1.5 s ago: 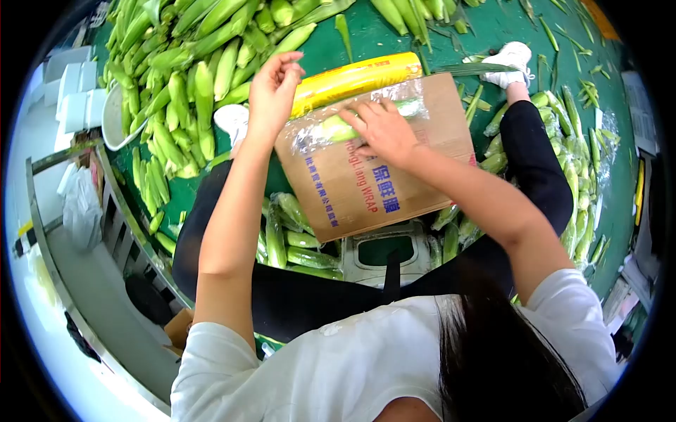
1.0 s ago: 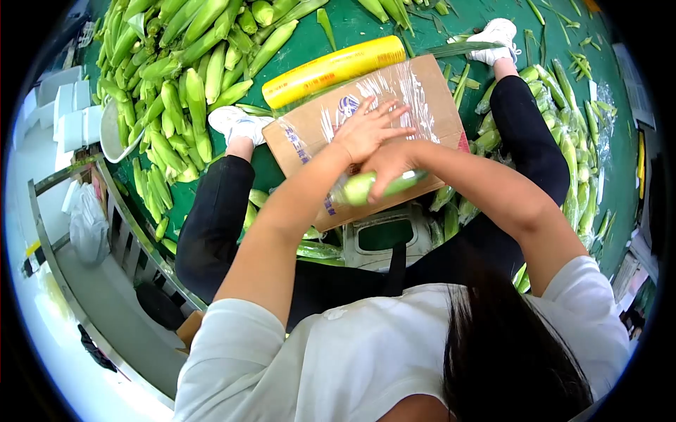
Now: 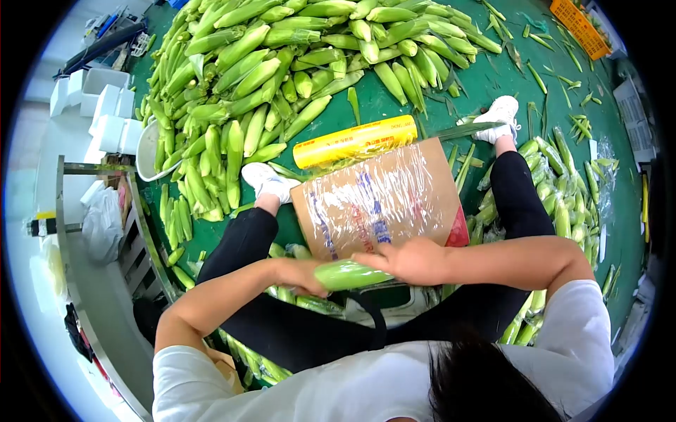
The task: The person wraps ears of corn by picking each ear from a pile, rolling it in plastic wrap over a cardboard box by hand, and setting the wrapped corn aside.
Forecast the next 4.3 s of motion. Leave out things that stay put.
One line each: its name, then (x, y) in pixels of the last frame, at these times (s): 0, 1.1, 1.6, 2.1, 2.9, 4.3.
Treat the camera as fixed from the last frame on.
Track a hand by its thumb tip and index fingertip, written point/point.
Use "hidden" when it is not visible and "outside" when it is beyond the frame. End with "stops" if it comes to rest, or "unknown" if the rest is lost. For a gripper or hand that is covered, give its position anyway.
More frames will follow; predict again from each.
ear of corn: hidden (287, 151) (381, 209) (360, 207) (369, 200) (340, 278)
left hand: (326, 296)/(333, 286) (324, 158)/(318, 156) (363, 227)/(364, 201) (334, 239)/(335, 234) (375, 150)/(381, 140) (297, 299)/(301, 299)
right hand: (395, 269)/(362, 256) (472, 187)/(476, 166) (427, 217)/(431, 219) (387, 215)/(370, 197) (361, 213)/(350, 192) (397, 191)/(379, 188)

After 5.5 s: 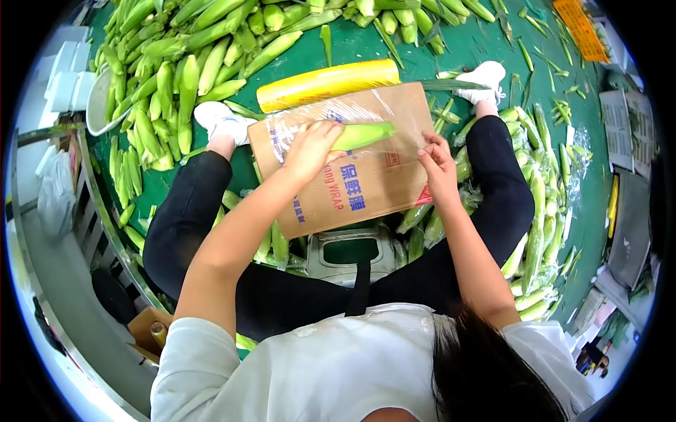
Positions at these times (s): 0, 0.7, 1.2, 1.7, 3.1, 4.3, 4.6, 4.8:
ear of corn: (354, 136) (341, 165) (329, 129) (365, 247) hidden hidden hidden hidden
short ear of corn: hidden (440, 57) (440, 57) (440, 57) (446, 61) (324, 146) (331, 158) (341, 195)
left hand: (342, 153)/(341, 129) (295, 191)/(295, 186) (308, 78)/(303, 56) (371, 158)/(390, 148) (285, 231)/(285, 229) (312, 210)/(314, 187) (299, 189)/(300, 185) (299, 194)/(300, 191)
right hand: (420, 153)/(420, 158) (371, 173)/(352, 151) (329, 135)/(326, 115) (373, 267)/(359, 255) (440, 63)/(460, 62) (345, 161)/(329, 130) (357, 171)/(338, 144) (365, 200)/(341, 181)

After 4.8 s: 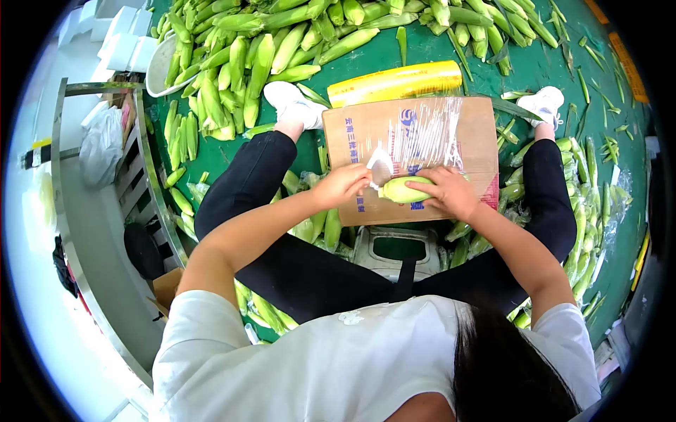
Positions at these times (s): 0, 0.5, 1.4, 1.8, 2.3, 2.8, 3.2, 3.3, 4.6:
cardboard box: (411, 160) (411, 160) (411, 160) (411, 160) (411, 160) (411, 160) (413, 165) (410, 157) (400, 89)
short ear of corn: (412, 190) (415, 127) (497, 306) (503, 272) (336, 215) hidden hidden hidden hidden
left hand: (367, 184)/(368, 180) (406, 85)/(412, 68) (438, 202)/(454, 180) (447, 272)/(480, 259) (307, 232)/(318, 196) (294, 120)/(292, 100) (461, 139)/(464, 110) (458, 143)/(464, 114) (329, 213)/(331, 211)
right hand: (427, 200)/(409, 179) (395, 140)/(395, 117) (489, 308)/(469, 276) (491, 245)/(474, 238) (451, 210)/(456, 180) (494, 192)/(482, 184) (432, 198)/(424, 191) (429, 186)/(420, 180) (414, 215)/(414, 184)

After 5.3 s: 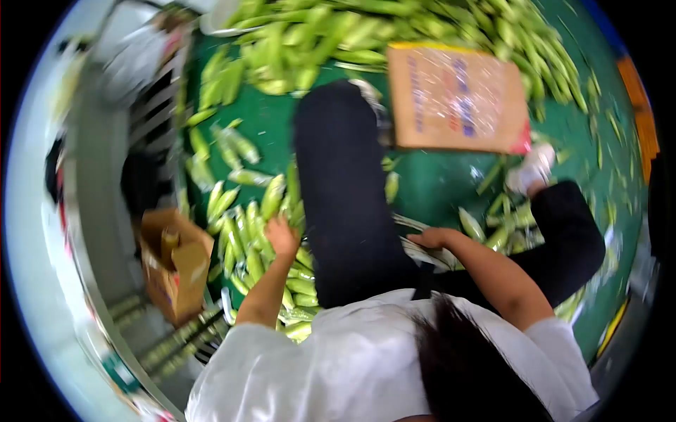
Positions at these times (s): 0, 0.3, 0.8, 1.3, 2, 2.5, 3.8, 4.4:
gray plastic stool: (420, 243) (409, 255) (446, 199) (441, 200) stops
left hand: (296, 226)/(282, 211) (408, 197)/(411, 191) (383, 192)/(380, 190) (366, 178)/(366, 178) outside (508, 37)/(504, 38) (464, 68)/(463, 60) (441, 70)/(429, 44)
right hand: (406, 239)/(423, 248) (387, 252)/(400, 265) (440, 147)/(454, 170) (493, 137)/(492, 124) (448, 286)/(439, 284) (429, 262)/(423, 259) (529, 386)/(523, 393) (525, 38)/(525, 27)

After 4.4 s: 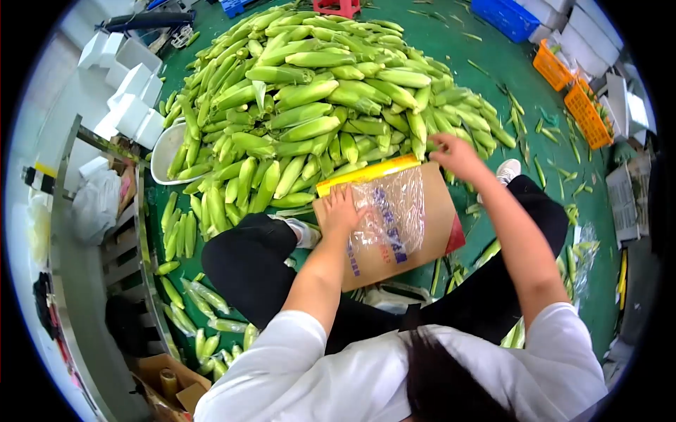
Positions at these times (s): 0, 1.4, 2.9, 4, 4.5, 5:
ear of corn: hidden (370, 207) (374, 198) (457, 273) hidden hidden
left hand: (364, 207)/(347, 184) (346, 240)/(350, 247) (350, 161)/(341, 168) (437, 262)/(460, 244) (421, 223)/(423, 202) (411, 267)/(424, 248)
right hand: (432, 156)/(430, 139) (405, 243)/(409, 245) (377, 181)/(377, 169) (456, 259)/(442, 268) (488, 371)/(507, 359) (425, 183)/(432, 179)

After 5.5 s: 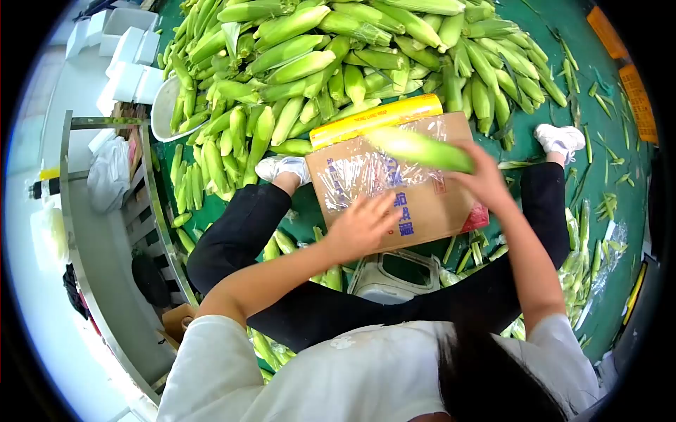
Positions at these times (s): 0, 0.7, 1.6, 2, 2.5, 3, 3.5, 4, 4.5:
ear of corn: (420, 150) (382, 167) (386, 205) (395, 185) (398, 244) (505, 326) (485, 344) hidden hidden
left hand: (379, 234)/(396, 211) (373, 185)/(383, 154) (360, 198)/(375, 178) (408, 155)/(421, 148) (419, 207)/(443, 197) (455, 282)/(463, 278) (464, 330)/(486, 314) (465, 273)/(475, 272) (387, 170)/(397, 158)
right hand: (450, 176)/(454, 145) (399, 160)/(403, 156) (406, 183)/(401, 170) (383, 199)/(373, 175) (407, 267)/(397, 243) (516, 329)/(510, 297) (480, 369)/(509, 347) (578, 221)/(581, 208) (501, 104)/(491, 112)

